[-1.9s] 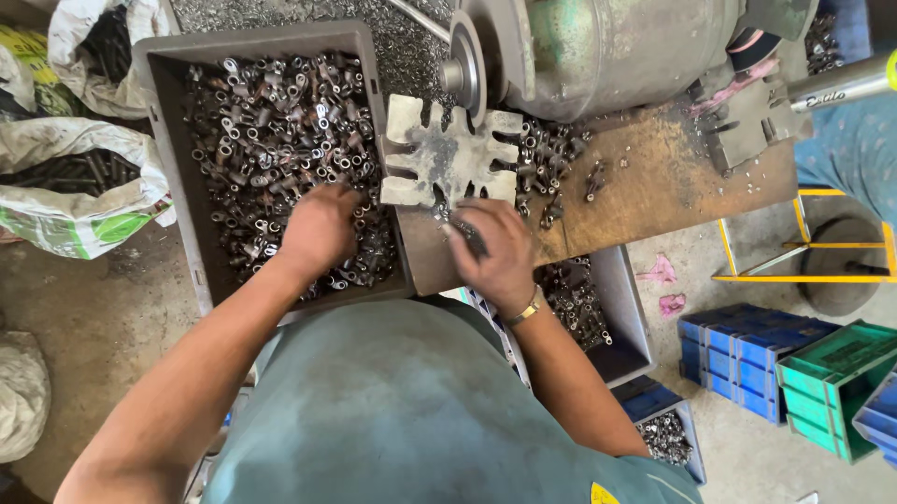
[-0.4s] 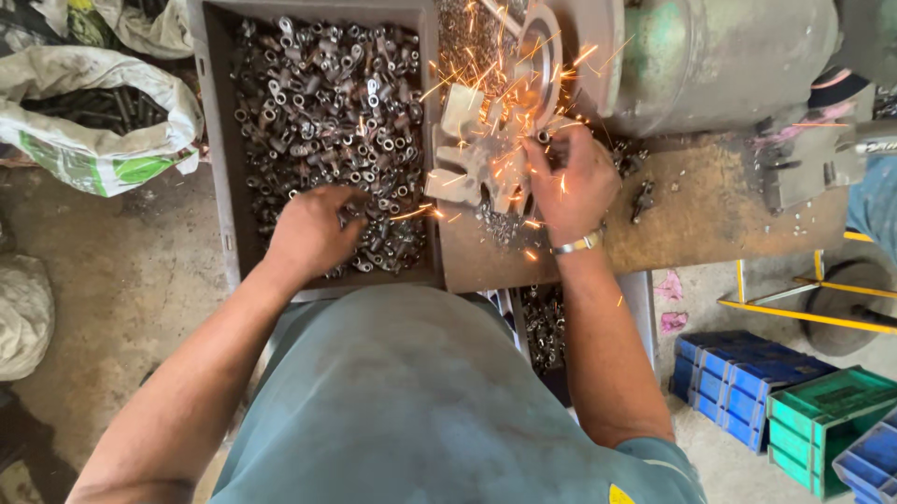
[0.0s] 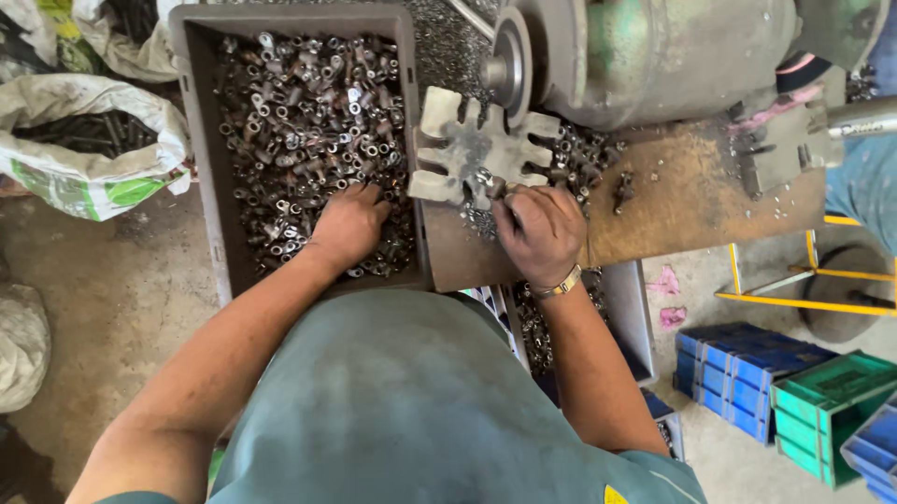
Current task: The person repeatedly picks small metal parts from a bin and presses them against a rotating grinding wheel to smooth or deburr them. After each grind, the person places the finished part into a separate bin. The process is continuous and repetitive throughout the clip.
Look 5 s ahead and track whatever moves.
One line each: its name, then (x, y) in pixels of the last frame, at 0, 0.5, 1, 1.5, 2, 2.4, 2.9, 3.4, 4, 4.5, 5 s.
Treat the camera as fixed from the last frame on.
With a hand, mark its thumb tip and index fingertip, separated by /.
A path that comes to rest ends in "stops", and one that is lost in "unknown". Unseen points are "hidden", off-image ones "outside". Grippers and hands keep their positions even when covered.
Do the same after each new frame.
small metal eyelet part: hidden (441, 219) (517, 152) (518, 147) (509, 138) (487, 195) hidden hidden hidden hidden hidden
small metal eyelet part: hidden hidden hidden hidden hidden hidden hidden (521, 172) (518, 143) (500, 151) (529, 207)
left hand: (377, 220)/(382, 214) (435, 222)/(444, 195) (430, 250)/(434, 224) (421, 246)/(422, 224) (345, 222)/(337, 199) (353, 236)/(352, 234) (371, 252)/(381, 225) (446, 224)/(452, 196) (402, 235)/(406, 213) (382, 204)/(374, 184) (347, 124)/(355, 102)
right hand: (497, 198)/(514, 200) (447, 263)/(467, 228) (502, 153)/(526, 150) (507, 148)/(531, 146) (492, 137)/(519, 140) (487, 195)/(501, 198) (467, 255)/(490, 230) (504, 171)/(529, 155) (502, 142)/(530, 140) (493, 156)/(513, 153) (529, 211)/(549, 212)

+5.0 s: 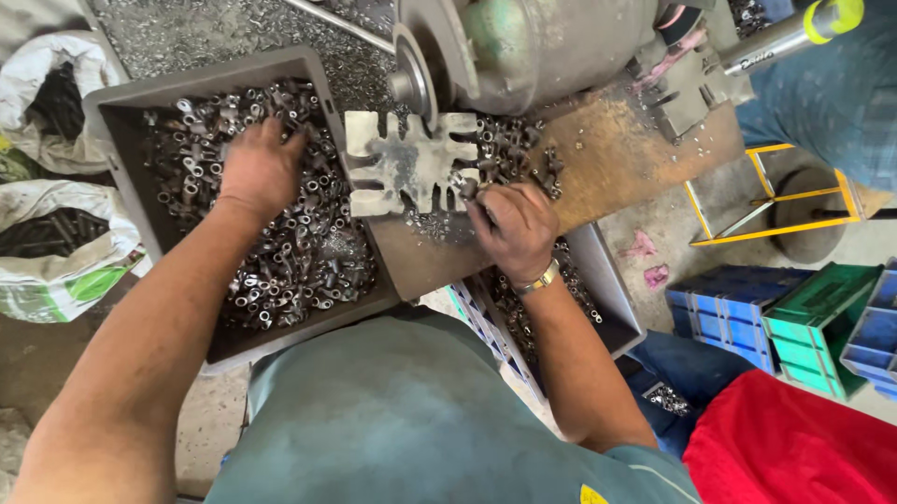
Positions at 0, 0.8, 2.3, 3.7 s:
small metal eyelet part: hidden (446, 151) (440, 192) hidden
left hand: (292, 162)/(295, 140) (386, 240)/(380, 224) outside (284, 167)/(288, 152)
right hand: (474, 198)/(489, 194) (436, 155)/(457, 139) (422, 188)/(444, 184) (469, 170)/(478, 128)

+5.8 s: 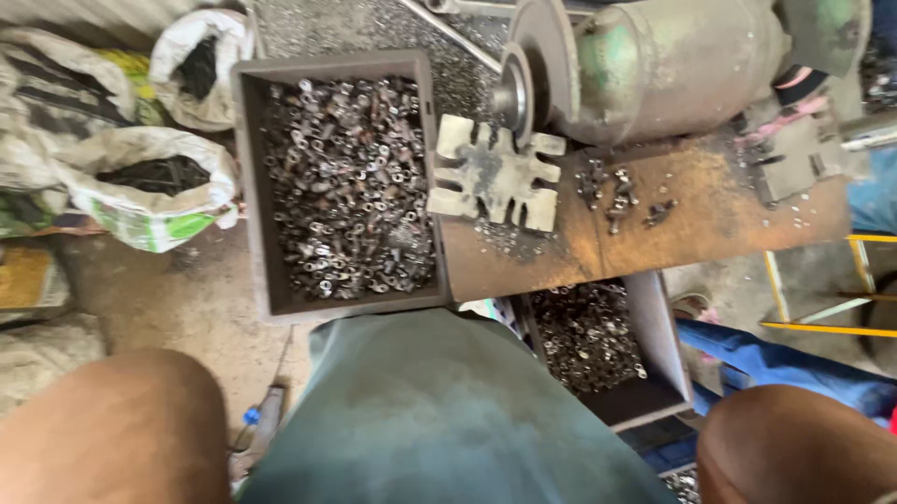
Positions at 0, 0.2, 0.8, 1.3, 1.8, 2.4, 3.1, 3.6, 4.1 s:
small handful of metal parts: (617, 195) (617, 195) (617, 195) (611, 186) (612, 281) hidden hidden hidden hidden
small metal eyelet part: hidden hidden hidden hidden (362, 186) (533, 220) (537, 162) (534, 187) (592, 182)

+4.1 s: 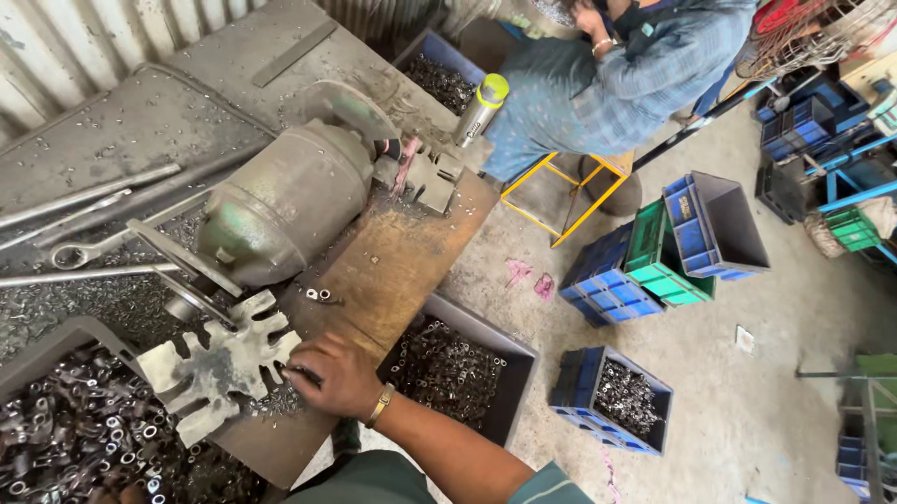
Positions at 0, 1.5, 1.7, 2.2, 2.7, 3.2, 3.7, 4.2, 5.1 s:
small metal eyelet part: (301, 372) (267, 317) (264, 312) (320, 317) (330, 310) (330, 310) hidden hidden hidden
small metal eyelet part: hidden hidden hidden hidden (207, 438) (259, 328) (249, 324) hidden hidden
small metal eyelet part: hidden hidden hidden hidden hidden hidden hidden (212, 448) (263, 316)
right hand: (289, 374)/(295, 367) (247, 329)/(270, 307) (247, 327)/(266, 303) (312, 322)/(324, 310) (224, 419)/(228, 393) (250, 337)/(266, 316) (237, 334)/(251, 314) (253, 448)/(242, 410) (246, 329)/(266, 307)

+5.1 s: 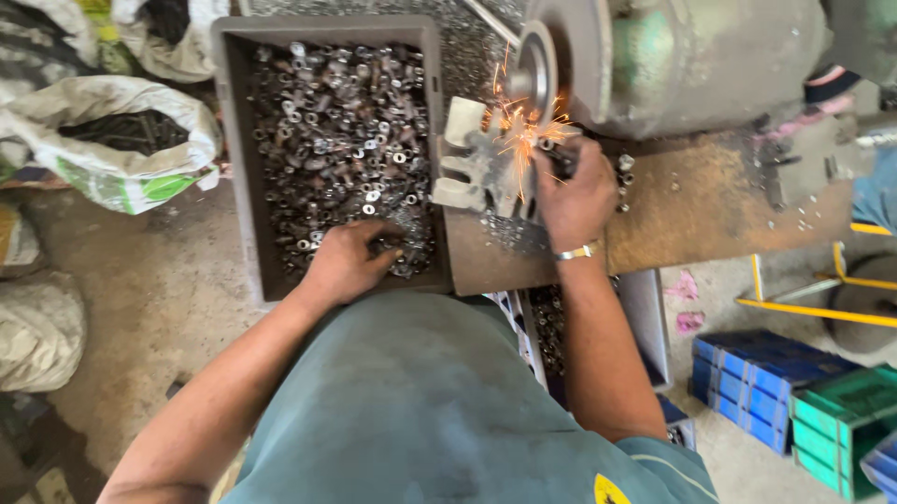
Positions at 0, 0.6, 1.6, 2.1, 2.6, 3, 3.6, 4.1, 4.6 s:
small metal eyelet part: (556, 154) (603, 194) hidden hidden hidden hidden hidden hidden hidden
small metal eyelet part: hidden hidden (538, 160) (555, 156) (574, 194) hidden hidden hidden hidden
small metal eyelet part: hidden hidden hidden hidden hidden (464, 211) (538, 160) (550, 154) (544, 213)
left hand: (399, 254)/(398, 233) (340, 144)/(347, 130) (440, 254)/(430, 243) (413, 252)/(405, 237) (371, 69)/(366, 62) (451, 205)/(458, 189) (445, 250)/(445, 237) (423, 254)/(421, 231) (355, 153)/(351, 138)
right hand: (534, 151)/(567, 149) (586, 192)/(611, 186) (522, 157)/(548, 161) (530, 149)/(558, 150) (563, 195)/(586, 195) (488, 247)/(518, 227) (522, 160)/(550, 161) (528, 147)/(558, 146) (534, 201)/(553, 201)

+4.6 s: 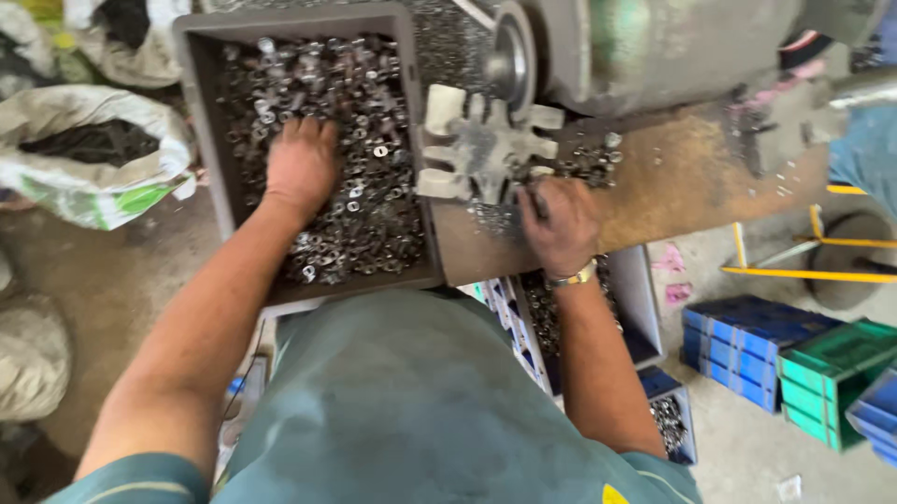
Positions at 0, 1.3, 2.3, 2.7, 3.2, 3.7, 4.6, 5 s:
small metal eyelet part: hidden (458, 250) (537, 139) (521, 165) hidden hidden hidden hidden
small metal eyelet part: hidden hidden hidden hidden (406, 234) (524, 175) (526, 146) (537, 135)
left hand: (335, 149)/(329, 133) (448, 236)/(448, 236) (387, 240)/(384, 228) (379, 167)/(364, 153) (403, 237)/(409, 205) (417, 208)/(415, 185) (299, 172)/(301, 164) (296, 169)/(293, 165)
right hand: (521, 185)/(540, 183) (473, 251)/(494, 228) (518, 135)/(547, 132) (510, 152)/(534, 150) (443, 254)/(459, 223) (511, 166)/(532, 156) (509, 147)/(535, 146) (516, 134)/(548, 132)

